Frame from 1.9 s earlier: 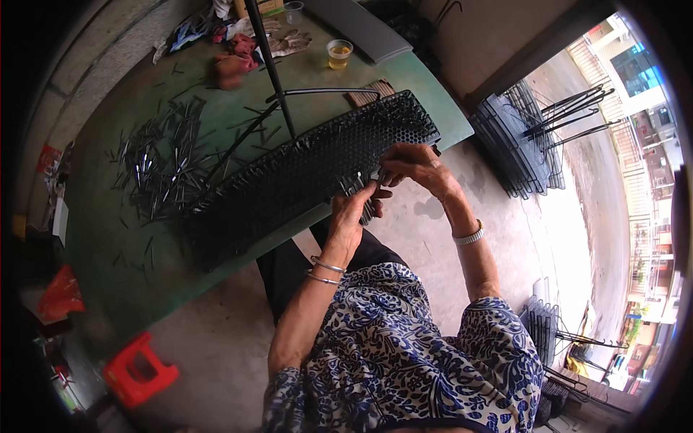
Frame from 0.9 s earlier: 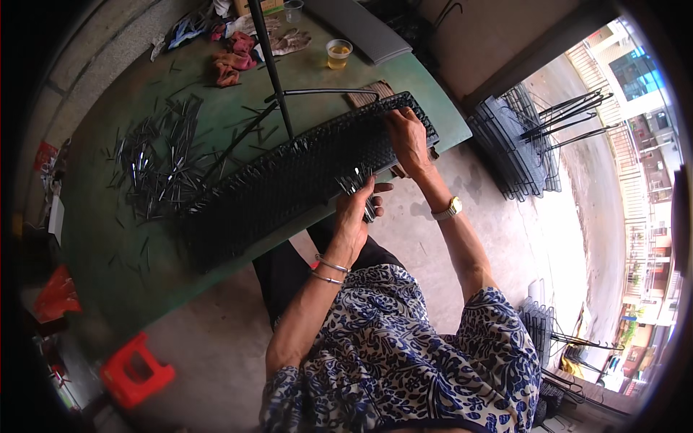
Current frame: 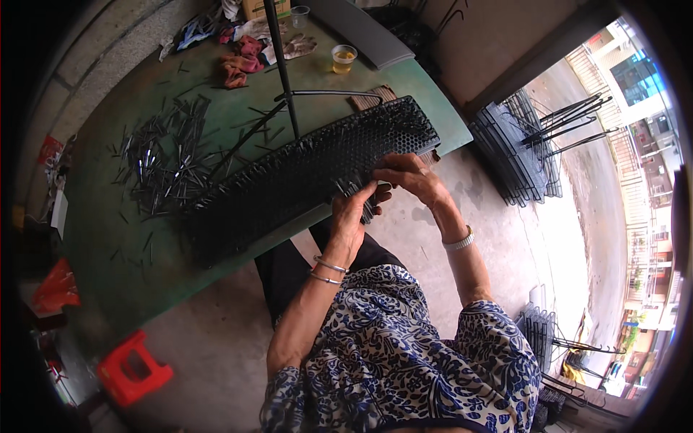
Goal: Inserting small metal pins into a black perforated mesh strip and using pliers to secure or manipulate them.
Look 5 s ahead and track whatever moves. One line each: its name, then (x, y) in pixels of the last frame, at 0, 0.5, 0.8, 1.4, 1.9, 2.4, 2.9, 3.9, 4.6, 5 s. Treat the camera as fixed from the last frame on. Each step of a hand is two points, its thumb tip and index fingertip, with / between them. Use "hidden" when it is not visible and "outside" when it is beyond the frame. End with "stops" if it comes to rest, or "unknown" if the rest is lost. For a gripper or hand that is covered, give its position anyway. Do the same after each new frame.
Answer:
left hand: (374, 179)/(377, 177) (375, 186)/(377, 183) (367, 181)/(371, 179) (369, 185)/(373, 184) (370, 184)/(372, 184) (369, 182)/(373, 186) (371, 180)/(374, 185) (375, 181)/(374, 179) (364, 180)/(363, 175) (368, 181)/(371, 179)
right hand: (379, 174)/(378, 175) (377, 174)/(376, 176) (383, 164)/(382, 166) (392, 118)/(392, 115) (394, 120)/(394, 116) (380, 123)/(377, 116) (377, 167)/(379, 166) (390, 131)/(393, 127) (388, 133)/(388, 133) (383, 117)/(385, 115)

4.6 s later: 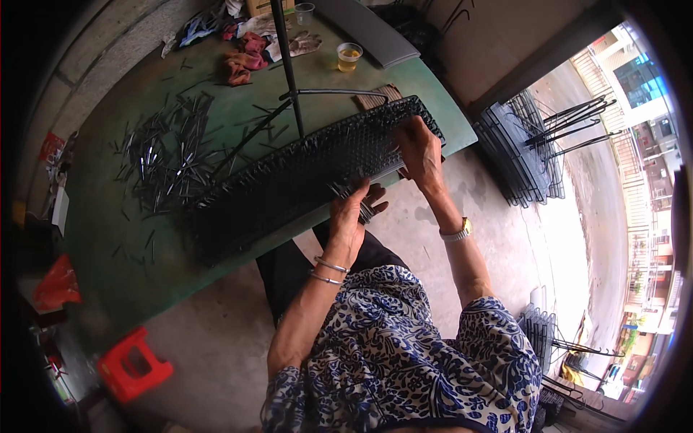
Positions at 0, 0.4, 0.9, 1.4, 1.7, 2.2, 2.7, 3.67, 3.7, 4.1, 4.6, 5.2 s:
bundle of small metal pins: (353, 198) (362, 201) (359, 197) (357, 197) (359, 198) (364, 193) (364, 194) (368, 204) (368, 204) (370, 204) (371, 199) (365, 199)
left hand: (369, 180)/(369, 175) (374, 181)/(376, 179) (372, 180)/(374, 182) (377, 183)/(379, 182) (377, 182)/(381, 182) (381, 181)/(387, 180) (382, 183)/(388, 182) (379, 183)/(383, 180) (378, 184)/(383, 180) (378, 187)/(381, 184) (379, 184)/(384, 184) (377, 182)/(377, 182)
right hand: (394, 133)/(395, 132) (390, 117)/(391, 115) (379, 127)/(378, 119) (374, 176)/(375, 175) (380, 176)/(379, 175) (385, 169)/(382, 169) (388, 173)/(385, 171) (394, 123)/(397, 119) (392, 122)/(394, 118) (385, 123)/(388, 119) (374, 119)/(378, 115) (378, 123)/(379, 119)

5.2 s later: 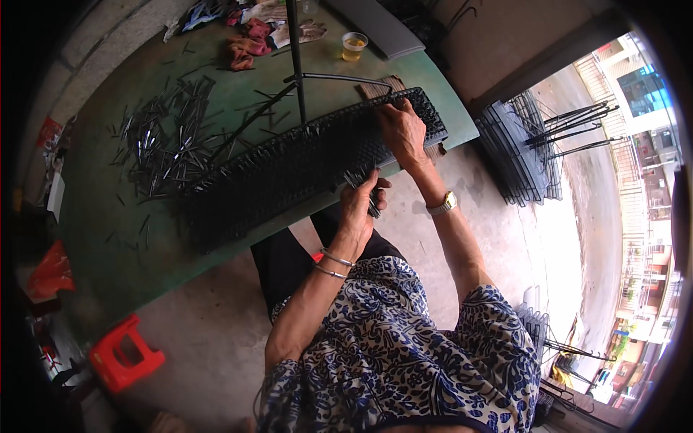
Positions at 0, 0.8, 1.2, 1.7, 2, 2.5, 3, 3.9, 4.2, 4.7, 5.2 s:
right hand: (380, 113)/(381, 109) (382, 166)/(383, 165) (410, 126)/(412, 126) (393, 118)/(396, 116) (389, 120)/(391, 108) (384, 165)/(382, 165) (381, 165)/(381, 165) (383, 114)/(385, 113) (386, 115)/(386, 112) (376, 118)/(377, 113) (377, 116)/(378, 111)

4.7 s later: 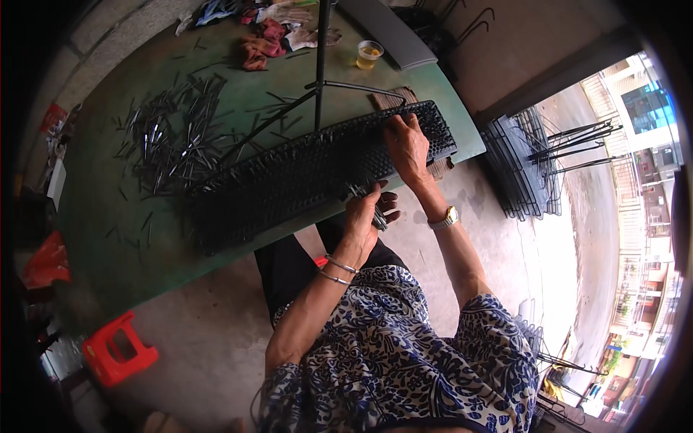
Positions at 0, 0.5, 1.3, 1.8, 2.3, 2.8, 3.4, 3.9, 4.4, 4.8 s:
right hand: (387, 129)/(388, 124) (389, 127)/(390, 121) (416, 140)/(419, 139) (400, 135)/(401, 129) (408, 144)/(410, 145) (396, 134)/(396, 129) (390, 178)/(385, 178) (385, 181)/(381, 183) (399, 134)/(399, 134) (390, 121)/(390, 117)

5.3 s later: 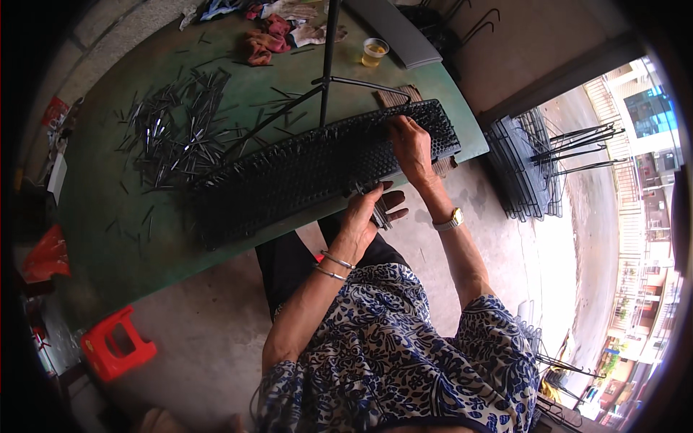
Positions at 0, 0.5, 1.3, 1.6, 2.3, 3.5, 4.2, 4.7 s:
bundle of small metal pins: (372, 205) (370, 202) (364, 198) (367, 197) (365, 196) stops
right hand: (390, 126)/(391, 122) (392, 129)/(392, 120) (413, 129)/(413, 126) (400, 134)/(399, 128) (387, 174)/(386, 172) (383, 124)/(383, 119) (381, 167)/(378, 170) (387, 174)/(383, 174)

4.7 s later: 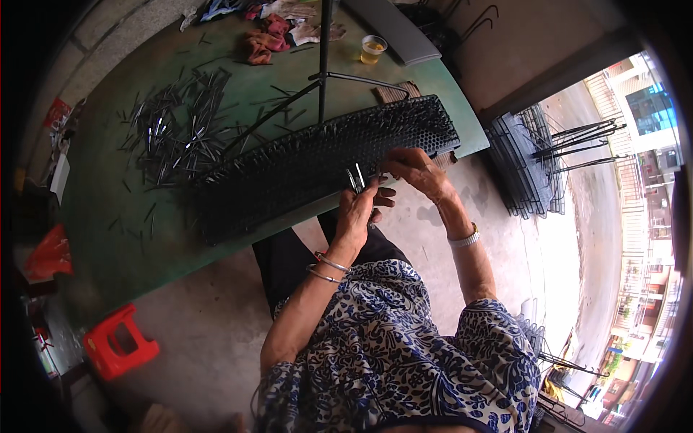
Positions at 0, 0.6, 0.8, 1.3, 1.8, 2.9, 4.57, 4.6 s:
bundle of small metal pins: (362, 186) (362, 188) (364, 185) (362, 192) (366, 199) (363, 186) (363, 193) (363, 193)
left hand: (378, 177)/(385, 182) (376, 180)/(380, 189) (374, 183)/(378, 196) (376, 179)/(385, 182) (376, 178)/(388, 179) (376, 176)/(382, 182) (382, 185)/(389, 187) (382, 185)/(389, 187)
right hand: (386, 169)/(382, 170) (387, 169)/(384, 173) (388, 166)/(384, 169) (407, 127)/(410, 123) (399, 125)/(401, 122) (393, 128)/(394, 124) (384, 168)/(383, 172) (384, 168)/(383, 171)

